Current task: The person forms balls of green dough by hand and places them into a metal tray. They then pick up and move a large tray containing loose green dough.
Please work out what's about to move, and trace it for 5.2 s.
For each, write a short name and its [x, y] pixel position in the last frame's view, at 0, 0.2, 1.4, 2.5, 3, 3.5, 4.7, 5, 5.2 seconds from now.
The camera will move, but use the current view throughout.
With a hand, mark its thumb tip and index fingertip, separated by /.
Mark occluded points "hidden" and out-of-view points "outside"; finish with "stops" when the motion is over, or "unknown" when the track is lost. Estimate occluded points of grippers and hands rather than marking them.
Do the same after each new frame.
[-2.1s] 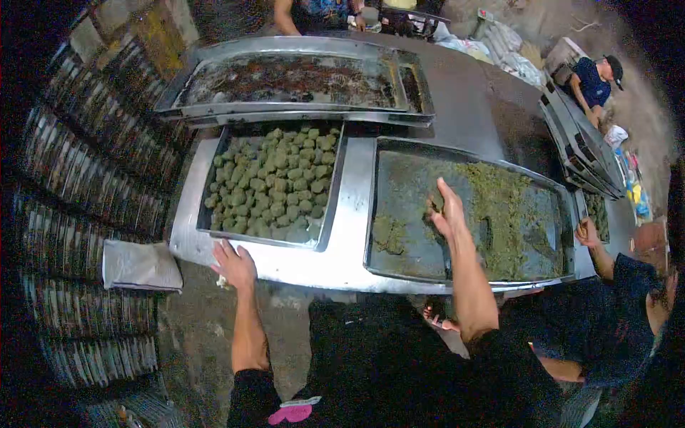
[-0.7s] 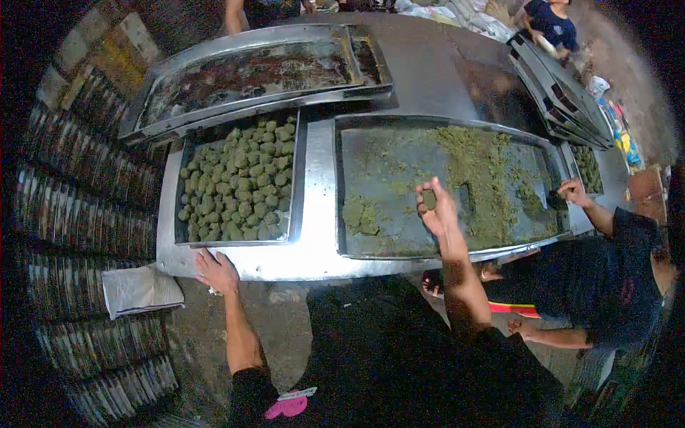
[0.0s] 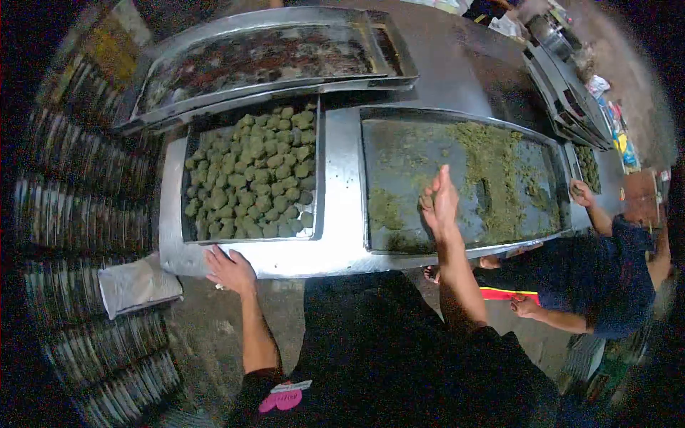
green dough ball: hidden hidden hidden [435, 185] [432, 192] [431, 201] [447, 199] [446, 185] [436, 196]
right hand: [447, 168]/[436, 185] [435, 168]/[427, 175] [388, 218]/[389, 196] [431, 183]/[429, 177] [433, 174]/[432, 188] [425, 182]/[431, 188] [452, 170]/[449, 187] [455, 169]/[446, 171] [441, 164]/[438, 180]

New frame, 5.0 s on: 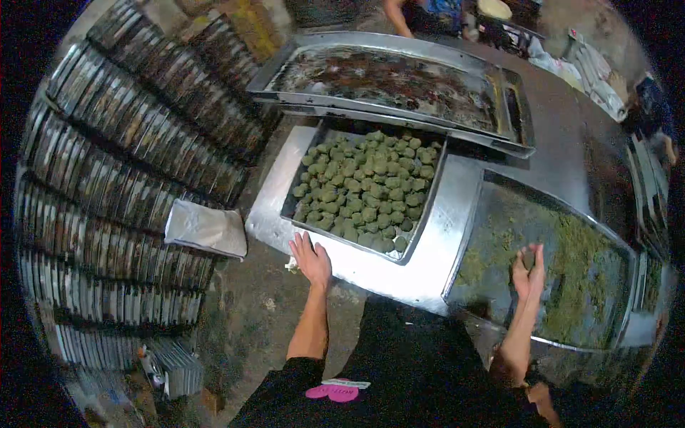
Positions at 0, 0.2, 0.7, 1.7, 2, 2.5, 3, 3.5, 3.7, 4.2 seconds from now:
green dough ball: [528, 259] [517, 265] [512, 271] hidden hidden hidden hidden hidden hidden hidden
green dough ball: hidden hidden hidden hidden [507, 223] [507, 264] [510, 273] [513, 263] [505, 250] [522, 264]
right hand: [540, 247]/[532, 246] [531, 238]/[524, 252] [517, 250]/[505, 264] [495, 241]/[497, 240] [512, 215]/[510, 218] [511, 249]/[507, 261] [511, 256]/[506, 269] [513, 241]/[507, 254] [522, 236]/[512, 245] [531, 239]/[524, 255]

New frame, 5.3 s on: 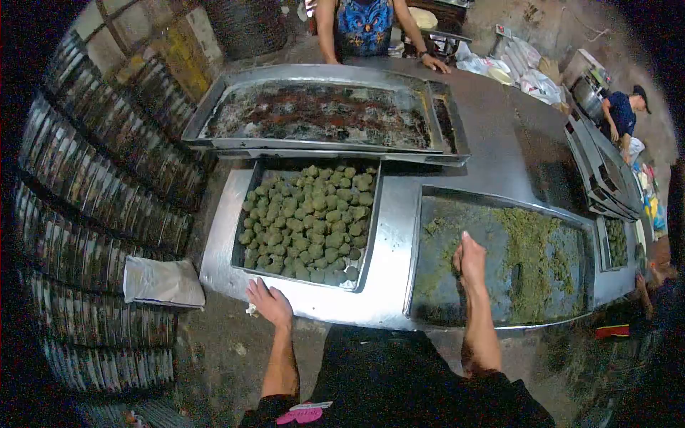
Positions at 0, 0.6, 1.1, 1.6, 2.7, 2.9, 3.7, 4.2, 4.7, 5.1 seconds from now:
green dough ball: hidden hidden hidden hidden [465, 233] [481, 248] [479, 255] [449, 251] hidden hidden
right hand: [467, 236]/[461, 247] [391, 189]/[382, 189] [456, 280]/[453, 271] [452, 259]/[444, 253] [469, 233]/[464, 230] [493, 232]/[484, 229] [490, 229]/[482, 245] [456, 226]/[448, 241] [428, 223]/[429, 218] [433, 292]/[431, 280]

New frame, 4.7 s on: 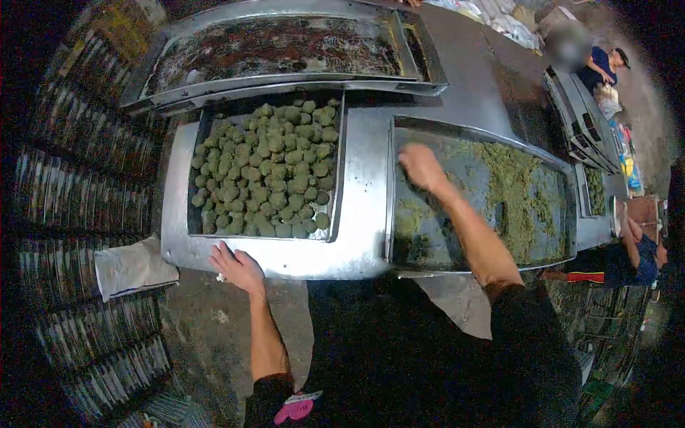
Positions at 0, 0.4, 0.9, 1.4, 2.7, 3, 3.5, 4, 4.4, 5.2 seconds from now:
green dough ball: hidden hidden hidden [444, 196] [460, 216] [471, 204] [438, 195] hidden hidden hidden
right hand: [405, 158]/[405, 152] [416, 235]/[412, 222] [441, 226]/[443, 225] [437, 188]/[443, 192] [454, 205]/[455, 210] [478, 190]/[468, 195] [447, 178]/[434, 185] [374, 139]/[366, 135] [409, 236]/[405, 220] [435, 192]/[435, 192]

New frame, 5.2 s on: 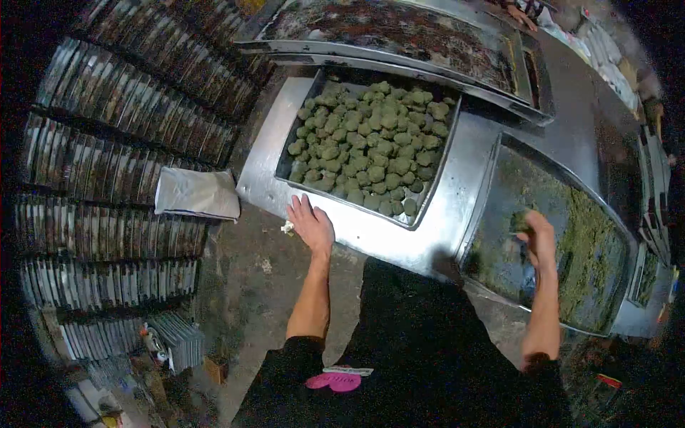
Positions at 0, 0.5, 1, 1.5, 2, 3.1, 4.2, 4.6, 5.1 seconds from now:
green dough ball: [520, 223] [512, 220] [523, 236] [534, 244] [524, 226] hidden hidden hidden hidden
green dough ball: hidden hidden hidden hidden hidden hidden [528, 242] [531, 255] [512, 261]
left hand: [315, 209]/[303, 196] [315, 209]/[303, 195] [314, 209]/[304, 197] [315, 209]/[304, 197] [315, 209]/[303, 196] [315, 208]/[305, 195] [473, 231]/[464, 206] [475, 232]/[474, 213] [472, 245]/[468, 226]
right hand: [521, 216]/[520, 217] [517, 202]/[511, 210] [521, 221]/[522, 233] [533, 223]/[531, 237] [542, 200]/[531, 213] [471, 246]/[477, 225] [526, 228]/[532, 233] [527, 246]/[527, 247] [511, 249]/[516, 251]

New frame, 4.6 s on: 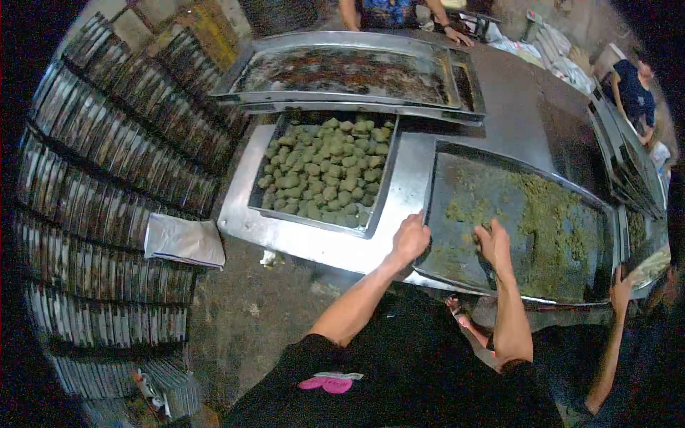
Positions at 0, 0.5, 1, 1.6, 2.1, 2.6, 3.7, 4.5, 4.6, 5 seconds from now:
large metal tray of loose green dough: [519, 227] [519, 227] [519, 227] [519, 227] [519, 227] [519, 227] [519, 227] [526, 239] [521, 253] [512, 271]
green dough ball: [484, 236] [465, 245] [480, 242] [474, 226] [464, 230] [331, 195] [337, 191] hidden hidden hidden
left hand: [424, 227]/[421, 212] [423, 240]/[417, 224] [423, 240]/[416, 224] [423, 237]/[418, 225] [423, 237]/[417, 223] [430, 240]/[430, 229] [432, 255]/[428, 231] [420, 245]/[423, 219] [416, 273]/[418, 248] [413, 331]/[409, 306]
right hand: [476, 228]/[479, 231] [460, 234]/[468, 236] [490, 226]/[481, 230] [482, 206]/[475, 214] [470, 208]/[463, 222] [314, 193]/[318, 188] [336, 168]/[334, 186] [534, 277]/[535, 270] [562, 321]/[571, 315] [563, 322]/[556, 322]

